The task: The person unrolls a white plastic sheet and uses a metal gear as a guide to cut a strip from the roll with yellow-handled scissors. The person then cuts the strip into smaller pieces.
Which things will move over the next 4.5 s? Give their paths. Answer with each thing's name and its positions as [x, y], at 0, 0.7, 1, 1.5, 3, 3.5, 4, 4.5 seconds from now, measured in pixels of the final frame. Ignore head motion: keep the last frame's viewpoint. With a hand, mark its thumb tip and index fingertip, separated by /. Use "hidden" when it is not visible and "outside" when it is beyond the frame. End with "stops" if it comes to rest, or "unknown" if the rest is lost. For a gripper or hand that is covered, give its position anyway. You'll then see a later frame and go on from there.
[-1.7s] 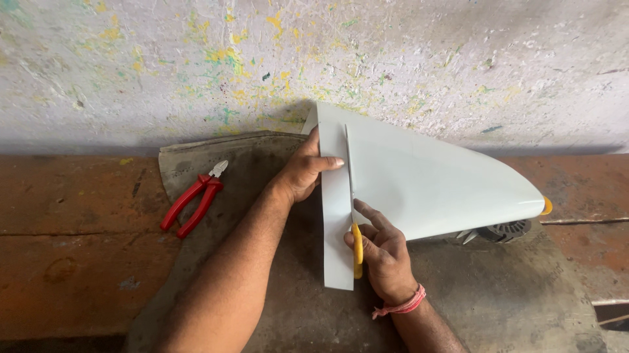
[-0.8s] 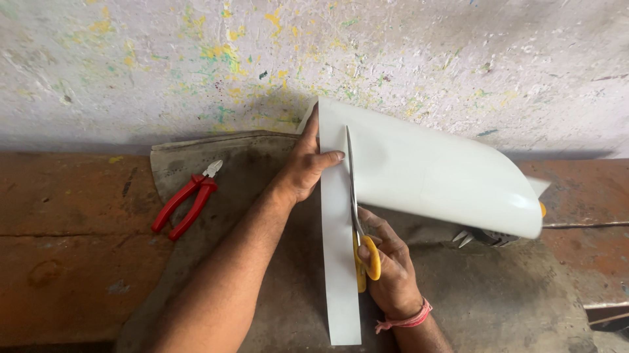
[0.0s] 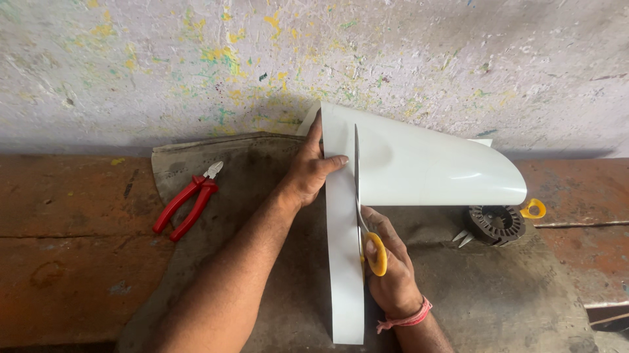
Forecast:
left hand: [344, 162]/[327, 109] [341, 162]/[328, 108] [345, 167]/[339, 112] [350, 175]/[350, 128] [344, 160]/[341, 108] [343, 159]/[339, 108] [339, 147]/[344, 130] [340, 145]/[336, 117]
right hand: [370, 239]/[357, 213] [357, 250]/[359, 214] [357, 247]/[360, 212] [364, 239]/[363, 208] [370, 256]/[363, 217] [363, 256]/[364, 218] stops

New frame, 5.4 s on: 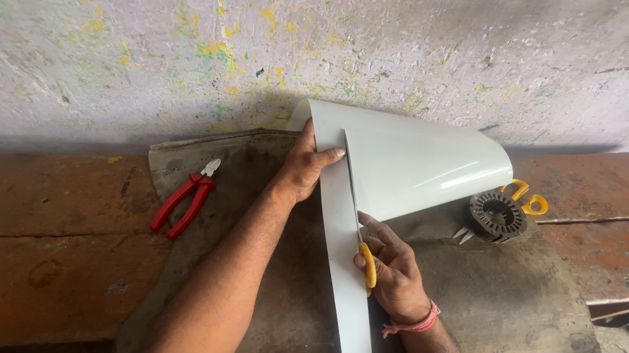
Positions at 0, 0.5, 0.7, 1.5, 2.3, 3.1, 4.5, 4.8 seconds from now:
white plastic sheet roll: [418, 162] [430, 168] [426, 167] [415, 158] [425, 175] [427, 170] [421, 166] [421, 166]
left hand: [340, 153]/[335, 118] [349, 176]/[354, 150] [335, 150]/[335, 134] [328, 140]/[318, 101] [338, 160]/[329, 116] [340, 164]/[336, 122] [342, 159]/[331, 114] [342, 157]/[334, 116]

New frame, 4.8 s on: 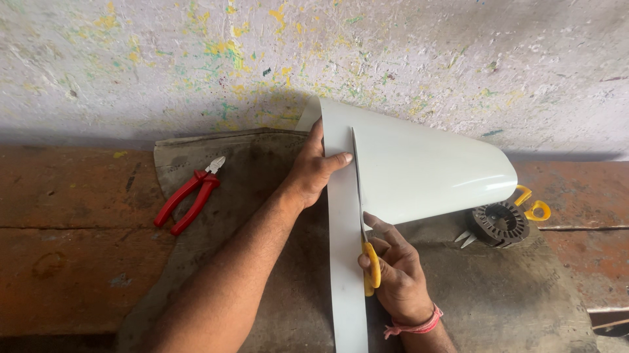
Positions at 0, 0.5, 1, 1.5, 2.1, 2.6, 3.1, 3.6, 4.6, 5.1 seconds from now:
white plastic sheet roll: [428, 169] [418, 158] [433, 177] [431, 176] [426, 168] [434, 177] [431, 170] [427, 169] [430, 170] [439, 170]
left hand: [348, 158]/[341, 116] [327, 131]/[324, 105] [351, 155]/[349, 126] [349, 156]/[348, 126] [334, 134]/[334, 110] [352, 159]/[352, 128] [347, 157]/[347, 125] [342, 139]/[337, 104] [349, 158]/[343, 120] [358, 163]/[358, 137]
right hand: [366, 256]/[365, 219] [355, 263]/[357, 225] [370, 257]/[366, 218] [366, 259]/[365, 218] [362, 264]/[360, 223] [371, 257]/[368, 216] [361, 259]/[365, 218] [364, 260]/[363, 219] [365, 257]/[366, 218] [370, 254]/[371, 216]

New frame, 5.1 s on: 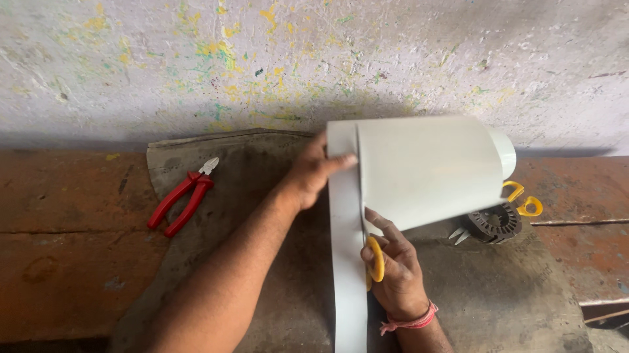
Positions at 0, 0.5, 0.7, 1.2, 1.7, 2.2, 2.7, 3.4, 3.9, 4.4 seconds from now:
white plastic sheet roll: [432, 167] [418, 163] [416, 166] [414, 167] [431, 172] [415, 159] [421, 168] [420, 168] [420, 168] [433, 175]
white plastic strip: [348, 237] [337, 224] [336, 225] [335, 224] [348, 234] [337, 220] [341, 226] [340, 226] [337, 226] [348, 234]
large yellow-handled scissors: [367, 227] [355, 231] [355, 232] [354, 231] [366, 230] [355, 232] [358, 231] [359, 232] [355, 233] [366, 226]
left hand: [352, 162]/[352, 136] [331, 138]/[320, 100] [330, 138]/[323, 101] [331, 139]/[323, 102] [347, 157]/[343, 126] [332, 140]/[325, 102] [341, 148]/[336, 110] [334, 139]/[330, 111] [333, 139]/[330, 107] [351, 161]/[349, 126]
right hand: [365, 252]/[366, 215] [359, 261]/[355, 222] [359, 262]/[355, 221] [355, 261]/[356, 222] [368, 254]/[364, 216] [359, 263]/[358, 222] [361, 259]/[360, 219] [362, 261]/[358, 220] [357, 263]/[357, 222] [367, 255]/[367, 216]

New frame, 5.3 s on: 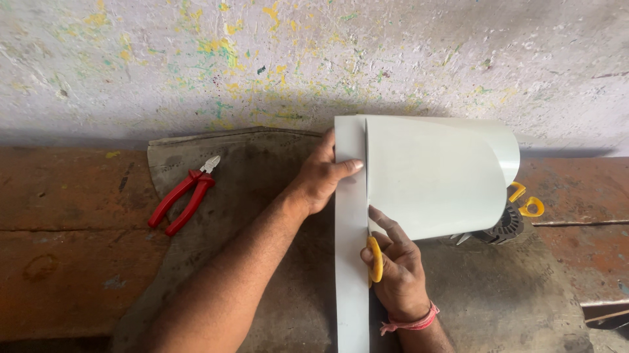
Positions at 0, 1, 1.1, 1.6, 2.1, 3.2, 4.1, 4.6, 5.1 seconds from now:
white plastic sheet roll: [439, 175] [446, 175] [446, 175] [446, 175] [446, 160] [442, 188] [437, 151] [434, 145] [519, 136]
white plastic strip: [351, 233] [318, 223] [317, 223] [317, 225] [325, 227] [354, 244] [358, 245] [360, 244] [359, 240]
large yellow-handled scissors: [370, 226] [362, 224] [346, 226] [338, 220] stops
left hand: [360, 164]/[359, 130] [315, 132]/[312, 107] [312, 132]/[305, 107] [311, 135]/[303, 108] [323, 143]/[314, 113] [375, 188]/[381, 178] [374, 192]/[379, 185] [372, 182]/[379, 175] [366, 174]/[369, 169]
right hand: [367, 252]/[370, 213] [359, 248]/[364, 214] [348, 247]/[347, 224] [356, 232]/[355, 225] [442, 213]/[481, 130] [511, 195]/[528, 169] [473, 97]/[486, 88] [402, 197]/[395, 120] [518, 153]/[524, 132]

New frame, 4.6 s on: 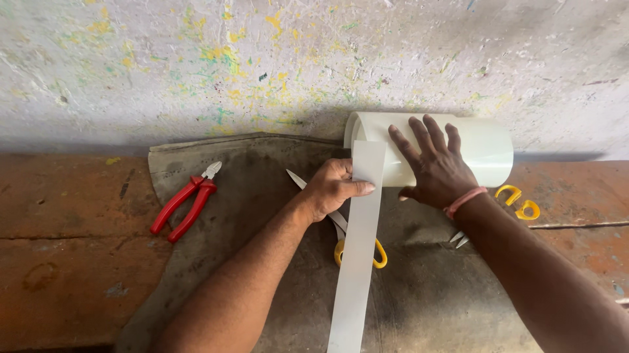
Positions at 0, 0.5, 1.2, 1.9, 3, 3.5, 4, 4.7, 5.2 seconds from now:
white plastic sheet roll: [432, 150] [513, 143] [510, 165] stops
white plastic strip: [359, 247] [358, 244] [336, 240] [324, 244] [323, 249] [316, 245] [323, 246] [306, 249] [286, 251]
large yellow-handled scissors: [339, 222] [339, 222] [339, 222] [339, 222] [347, 231] [443, 188] [407, 127] [408, 138] [419, 132]
round slotted metal gear: [501, 229] [501, 229] [484, 216] [372, 185] stops
left hand: [371, 187]/[377, 180] [365, 179]/[368, 173] [332, 154]/[334, 153] [321, 163]/[332, 138] [329, 147]/[329, 148] [324, 148]/[328, 145] [352, 170]/[351, 110] [351, 183]/[355, 184] [334, 178]/[333, 183]
right hand: [400, 201]/[393, 126] [512, 159]/[517, 139] [457, 228]/[497, 190] [345, 191]/[388, 161] [346, 259]/[347, 234] [452, 226]/[442, 187] [374, 166]/[398, 117] [372, 181]/[389, 142] [388, 165]/[412, 130]

